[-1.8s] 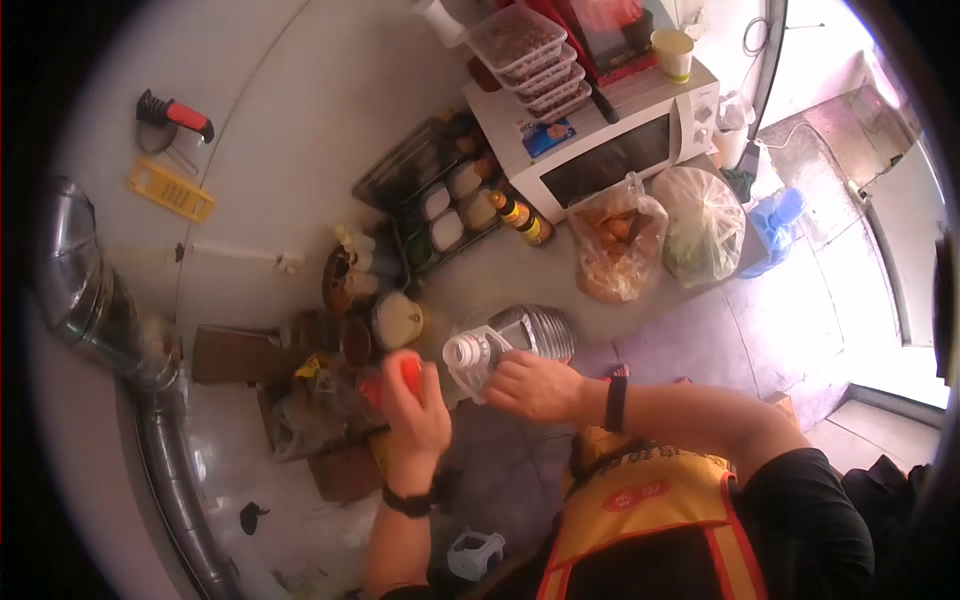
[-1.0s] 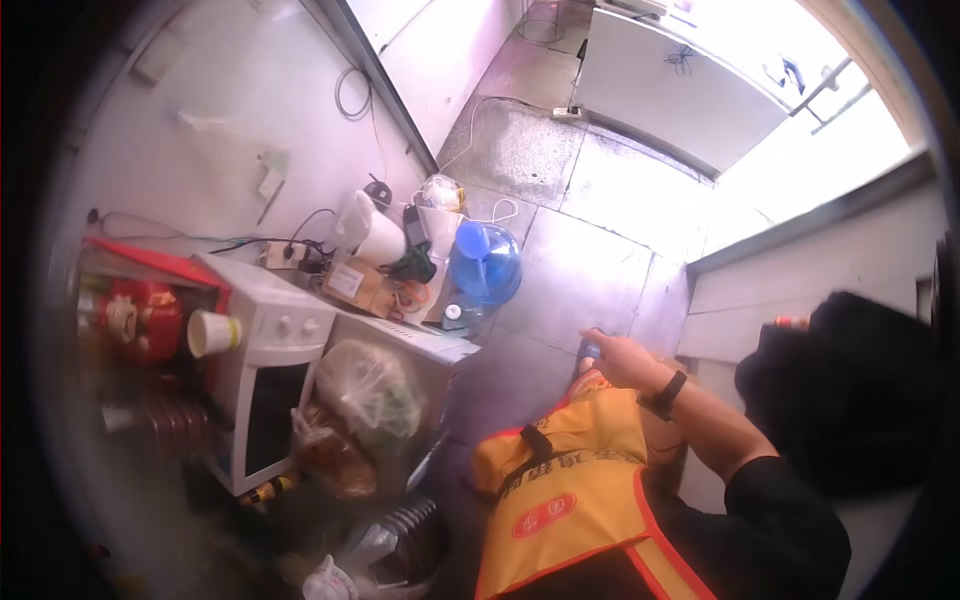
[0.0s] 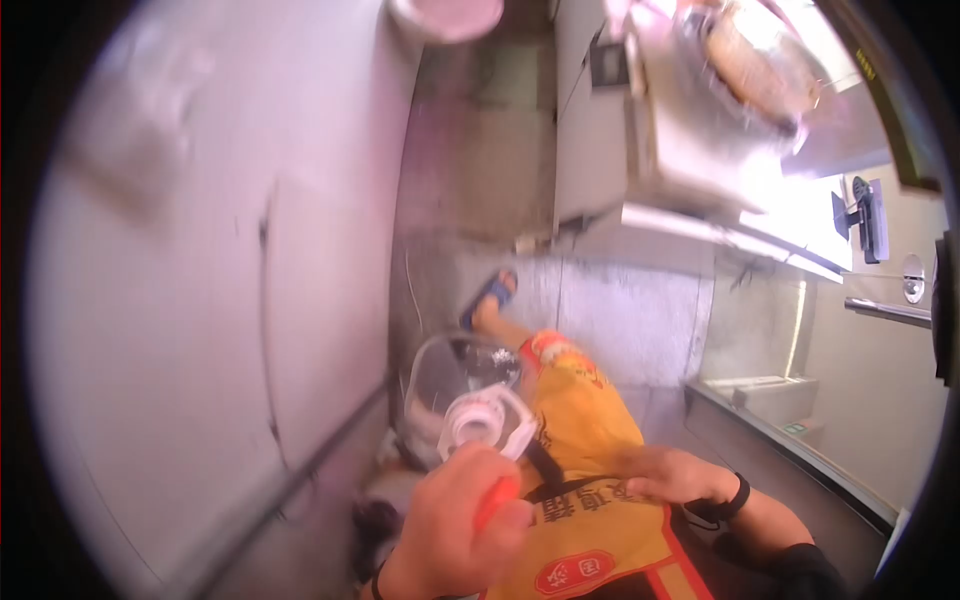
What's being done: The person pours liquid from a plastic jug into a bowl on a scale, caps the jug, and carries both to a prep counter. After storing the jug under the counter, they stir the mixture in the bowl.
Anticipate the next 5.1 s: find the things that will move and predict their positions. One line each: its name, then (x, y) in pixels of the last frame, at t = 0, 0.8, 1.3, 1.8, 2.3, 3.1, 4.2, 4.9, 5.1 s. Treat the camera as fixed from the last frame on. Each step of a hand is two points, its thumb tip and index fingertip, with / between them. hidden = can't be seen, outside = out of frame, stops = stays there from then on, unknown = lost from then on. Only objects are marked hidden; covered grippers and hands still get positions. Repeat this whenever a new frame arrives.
large clear plastic jug with white handle: (468, 397) outside hidden hidden (803, 139) (809, 102) (818, 85) (821, 71) (821, 74)
red jug cap: (497, 502) outside hidden hidden hidden hidden hidden hidden hidden
left hand: (524, 505)/(520, 499) outside unknown

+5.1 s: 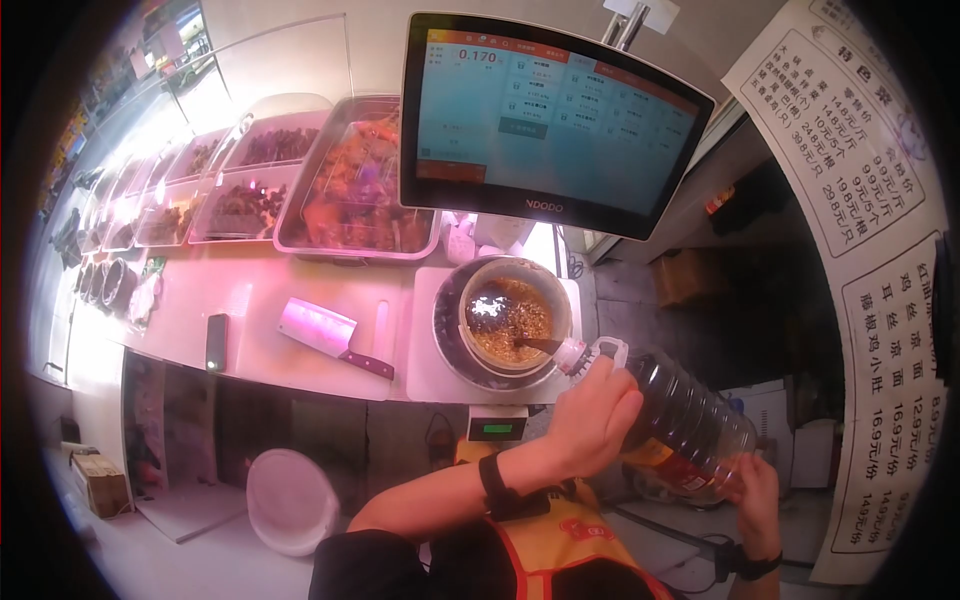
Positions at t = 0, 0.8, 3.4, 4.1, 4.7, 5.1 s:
large clear plastic jug with white handle: (678, 420) (670, 418) (685, 408) (685, 405) (684, 399) (669, 390)
left hand: (632, 393)/(631, 394) (627, 388)/(626, 389) (631, 377)/(632, 379) (634, 376)/(634, 378) (637, 373)/(635, 375) (649, 364)/(639, 363)
right hand: (748, 454)/(735, 461) (729, 461)/(725, 458) (746, 447)/(742, 444) (751, 444)/(747, 439) (747, 441)/(742, 436) (726, 443)/(719, 440)

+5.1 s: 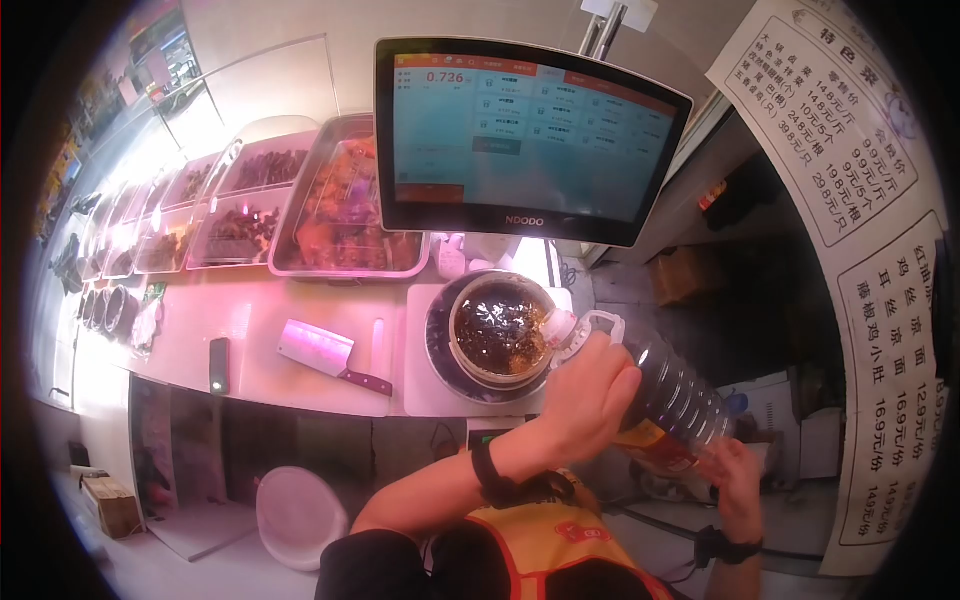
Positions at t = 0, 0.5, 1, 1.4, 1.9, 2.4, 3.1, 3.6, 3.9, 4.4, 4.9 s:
large clear plastic jug with white handle: (660, 396) (643, 386) (660, 492) (612, 487) (595, 487) (592, 486) (616, 479) (621, 476) (622, 475) (617, 473) (614, 482)
red jug cap: hidden (724, 437) (749, 548) (719, 511) (696, 511) (683, 509) (692, 502) (693, 490) (693, 483) (632, 498) (598, 504)
left hand: (633, 374)/(625, 372) (727, 441)/(717, 419) (745, 566)/(740, 542) (701, 532)/(739, 487) (689, 536)/(707, 495) (668, 537)/(701, 487) (678, 535)/(712, 501) (669, 521)/(699, 487) (680, 524)/(702, 461) (661, 524)/(697, 487) (619, 472)/(649, 441)
right hand: (723, 445)/(717, 441) (697, 430)/(676, 429) (654, 437)/(629, 442) (634, 440)/(610, 443) (630, 441)/(611, 439) (632, 439)/(613, 438) (629, 428)/(611, 435) stops

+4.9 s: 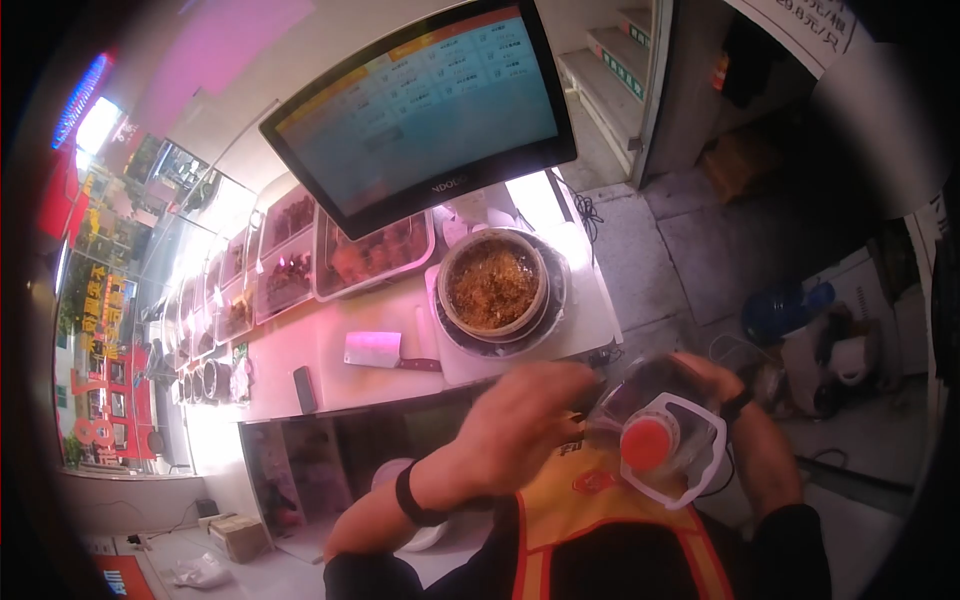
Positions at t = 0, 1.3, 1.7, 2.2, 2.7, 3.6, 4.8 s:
large clear plastic jug with white handle: (660, 417) (685, 438) (757, 385) (828, 306) (860, 193) (909, 180) (916, 200)
red jug cap: (645, 444) (667, 466) (744, 464) (846, 400) (840, 211) (889, 166) hidden
round plastic tub of brown sauce: (494, 282) (486, 274) (561, 272) (748, 194) (825, 121) (915, 212) (924, 254)
left hand: (566, 415)/(585, 376) (447, 321)/(449, 313) (537, 329)/(535, 317) (744, 183)/(739, 193) (818, 111)/(815, 110) (910, 198)/(908, 198) unknown
right hand: (666, 355)/(650, 369) (704, 378)/(685, 380) (741, 324)/(727, 337) (808, 274)/(796, 281) (850, 201)/(842, 196) (906, 205)/(902, 203) (912, 218)/(910, 221)

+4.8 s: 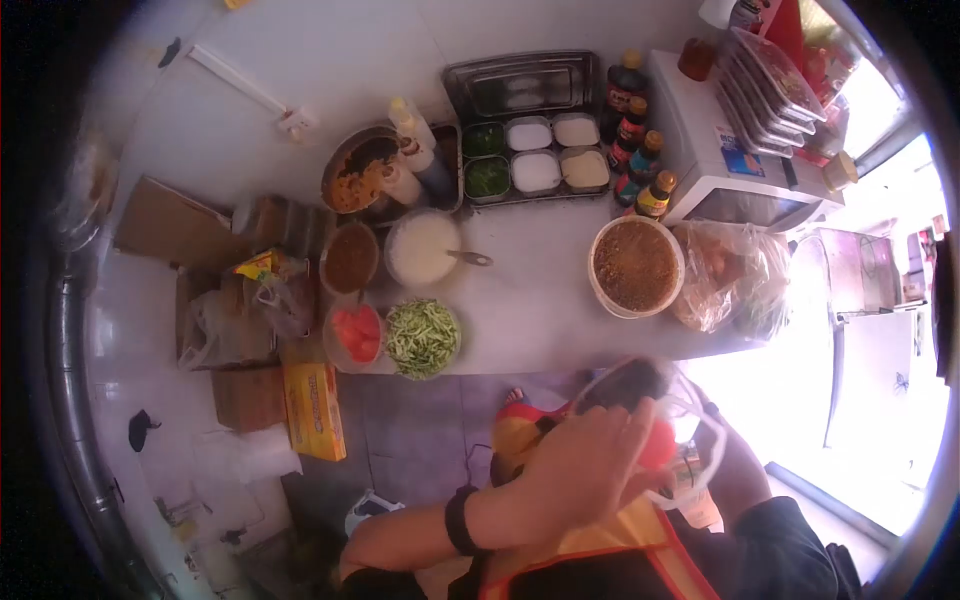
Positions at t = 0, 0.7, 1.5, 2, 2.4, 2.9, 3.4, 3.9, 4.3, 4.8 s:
large clear plastic jug with white handle: (645, 420) (559, 347) (554, 345) stops
red jug cap: (654, 444) (594, 344) (552, 350) (552, 350) (552, 350) (552, 350) (552, 350) (552, 350) (557, 352) (542, 345)
translucent squeeze bottle: (398, 181) (398, 181) (316, 182) (442, 468) (464, 484) (485, 469) (468, 372) (469, 349) stops
small squeeze bottle nozzle cap: (381, 168) (381, 168) (281, 187) (417, 493) (529, 434) (613, 377) (658, 341) stops
left hand: (665, 483)/(653, 412) (488, 303)/(474, 273) (325, 184)/(293, 175) (456, 497)/(429, 449) (470, 507)/(480, 473) (492, 502)/(510, 465) (494, 385)/(467, 352) (475, 378)/(418, 335) (572, 373)/(574, 346) (572, 360)/(550, 337)
right hand: (632, 373)/(617, 369) (620, 350)/(620, 344) (673, 455)/(685, 430) (404, 504)/(437, 486) (454, 527)/(449, 512) (496, 522)/(472, 511) (646, 349)/(654, 346) (626, 387)/(640, 359) (571, 404)/(621, 322) (575, 404)/(622, 326)

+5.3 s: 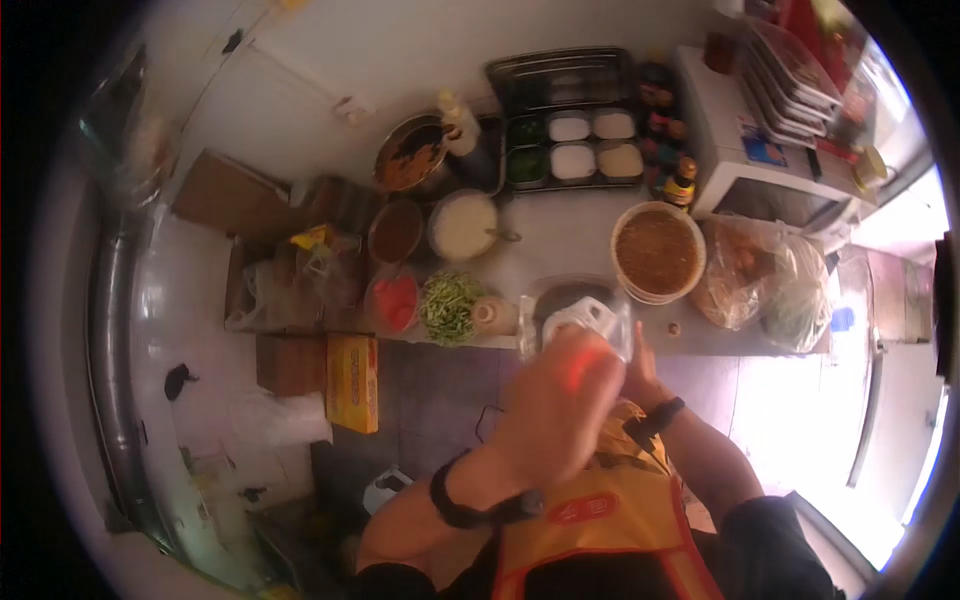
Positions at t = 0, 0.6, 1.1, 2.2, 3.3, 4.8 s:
large clear plastic jug with white handle: (578, 322) (579, 362) (575, 366) (562, 367) stops
red jug cap: (582, 364) (528, 404) (508, 397) (493, 393) (486, 389) (485, 387)
left hand: (611, 370)/(606, 378) (531, 409)/(518, 387) (511, 403)/(506, 380) (500, 398)/(487, 380) (493, 392)/(481, 376) (493, 391)/(479, 375)
right hand: (636, 323)/(607, 331) (655, 415)/(641, 410) (663, 442)/(650, 432) (645, 448)/(648, 438) (666, 450)/(672, 436) (668, 444)/(673, 429)

